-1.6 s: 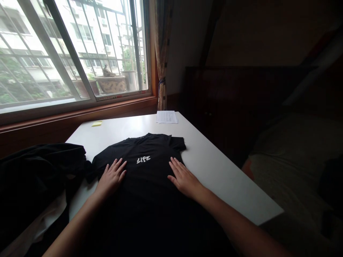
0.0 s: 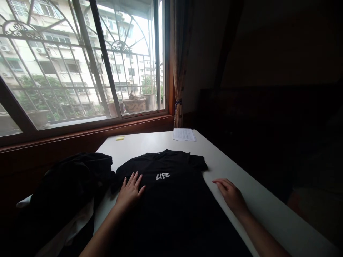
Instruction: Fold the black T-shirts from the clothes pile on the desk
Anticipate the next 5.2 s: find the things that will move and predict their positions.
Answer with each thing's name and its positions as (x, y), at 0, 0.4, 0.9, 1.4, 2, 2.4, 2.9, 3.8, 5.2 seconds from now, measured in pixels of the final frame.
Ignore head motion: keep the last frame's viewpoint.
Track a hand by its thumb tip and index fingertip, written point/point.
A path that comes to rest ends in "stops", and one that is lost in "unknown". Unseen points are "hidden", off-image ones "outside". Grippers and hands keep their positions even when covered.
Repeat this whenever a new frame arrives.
black T-shirt with white LIFE print: (165, 201) (165, 201) (165, 201) (165, 201) (165, 201) (165, 201) (165, 201) (179, 208) (178, 198)
left hand: (144, 187)/(142, 175) (144, 187)/(142, 175) (141, 187)/(142, 178) (142, 190)/(143, 179) (143, 189)/(144, 179) (143, 189)/(144, 179) (145, 191)/(146, 185) (133, 183)/(137, 177) (142, 195)/(152, 182)
right hand: (218, 182)/(213, 183) (217, 182)/(213, 183) (211, 187)/(206, 182) (213, 189)/(209, 189) (211, 188)/(208, 191) (207, 194)/(202, 188) (208, 195)/(208, 197) (208, 188)/(216, 197) (154, 173)/(155, 163)

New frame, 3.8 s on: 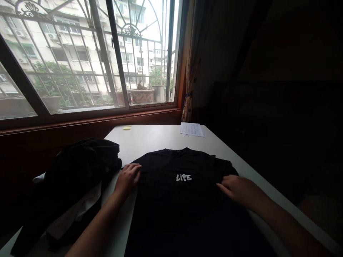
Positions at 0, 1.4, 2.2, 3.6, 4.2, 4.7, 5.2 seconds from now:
black T-shirt with white LIFE print: (186, 201) (186, 194) (183, 197) (182, 194) (181, 194) (181, 193) (177, 193)
left hand: (139, 172)/(143, 167) (148, 184)/(159, 173) (140, 184)/(142, 183) (137, 185)/(142, 182) (144, 190)/(147, 188) (138, 185)/(142, 183) (140, 187)/(141, 180)
right hand: (216, 185)/(224, 195) (160, 165)/(162, 155) (162, 162)/(161, 155) (153, 158)/(151, 150) (152, 155)/(147, 149) (147, 153)/(146, 147) (149, 166)/(148, 161)

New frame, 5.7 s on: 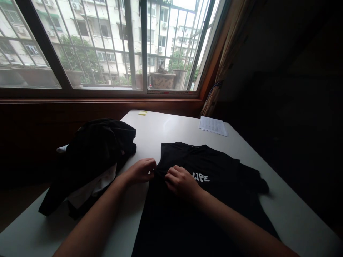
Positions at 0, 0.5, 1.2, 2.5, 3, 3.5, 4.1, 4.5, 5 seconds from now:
black T-shirt with white LIFE print: (201, 200) (201, 202) (200, 198) (199, 198) (197, 198) (198, 204) (201, 216) (194, 211) (189, 204)
left hand: (151, 174)/(154, 172) (152, 178)/(153, 177) (156, 176)/(155, 170) (159, 179)/(162, 166) (167, 188)/(166, 171) (157, 171)/(155, 175) (152, 172)/(150, 172) (143, 161)/(142, 162) (139, 178)/(143, 171)
right hand: (167, 182)/(168, 182) (166, 186)/(165, 186) (162, 146)/(160, 145) (160, 152)/(159, 144) (159, 150)/(158, 143) (165, 149)/(165, 142) (161, 159)/(160, 152) (154, 158)/(153, 152) (158, 149)/(155, 143)

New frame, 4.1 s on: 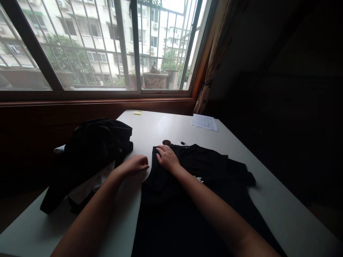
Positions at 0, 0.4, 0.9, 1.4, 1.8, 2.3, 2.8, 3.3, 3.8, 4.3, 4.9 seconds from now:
black T-shirt with white LIFE print: (195, 201) (189, 198) (184, 192) (184, 191) (182, 191) (179, 191) (178, 190) (178, 188) (179, 189) (178, 191) (176, 188)
left hand: (149, 166)/(147, 167) (140, 157)/(139, 159) (137, 173)/(141, 167) (141, 172)/(139, 169) (133, 171)/(138, 169) (143, 182)/(149, 168) (147, 178)/(151, 175) (144, 178)/(151, 170) (142, 167)/(145, 164) (159, 141)/(156, 139) (155, 138)/(153, 138)
right hand: (157, 154)/(156, 149) (151, 154)/(149, 149) (154, 145)/(151, 141) (153, 143)/(150, 144) (156, 141)/(152, 140) (149, 153)/(147, 146) (147, 151)/(146, 143) (147, 147)/(146, 140) (199, 143)/(196, 142) (191, 146)/(193, 144) (191, 141)/(189, 139)

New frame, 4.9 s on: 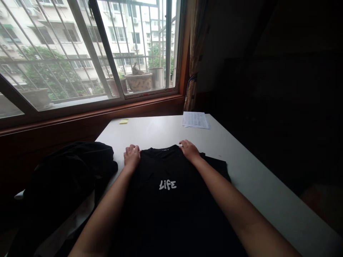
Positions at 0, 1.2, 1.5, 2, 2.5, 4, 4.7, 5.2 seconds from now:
left hand: (140, 151)/(140, 151) (154, 157)/(150, 149) (154, 157)/(150, 149) (178, 161)/(181, 154) (202, 168)/(201, 159) (201, 165)/(198, 155) (191, 160)/(193, 152) (199, 167)/(200, 157)
right hand: (180, 147)/(179, 145) (222, 167)/(222, 164) (221, 172)/(225, 166) (230, 173)/(234, 181) (231, 184)/(231, 182) (234, 171)/(236, 170) (226, 170)/(223, 162) (225, 173)/(220, 154)

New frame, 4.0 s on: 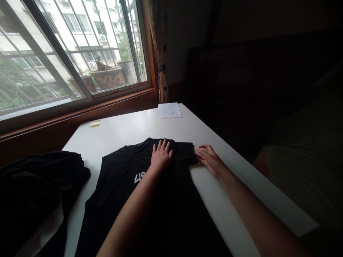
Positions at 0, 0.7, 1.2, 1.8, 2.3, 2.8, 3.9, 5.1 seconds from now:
left hand: (173, 151)/(170, 143) (164, 148)/(165, 141) (171, 153)/(172, 144) (158, 142)/(156, 138) (159, 146)/(158, 137) (165, 142)/(163, 135) (177, 154)/(182, 150) (191, 166)/(190, 165)
right hand: (196, 150)/(199, 148) (190, 150)/(187, 144) (190, 153)/(186, 138) (188, 162)/(181, 156) (189, 169)/(184, 169) (190, 168)/(187, 169) (195, 169)/(194, 166) (198, 182)/(199, 182)

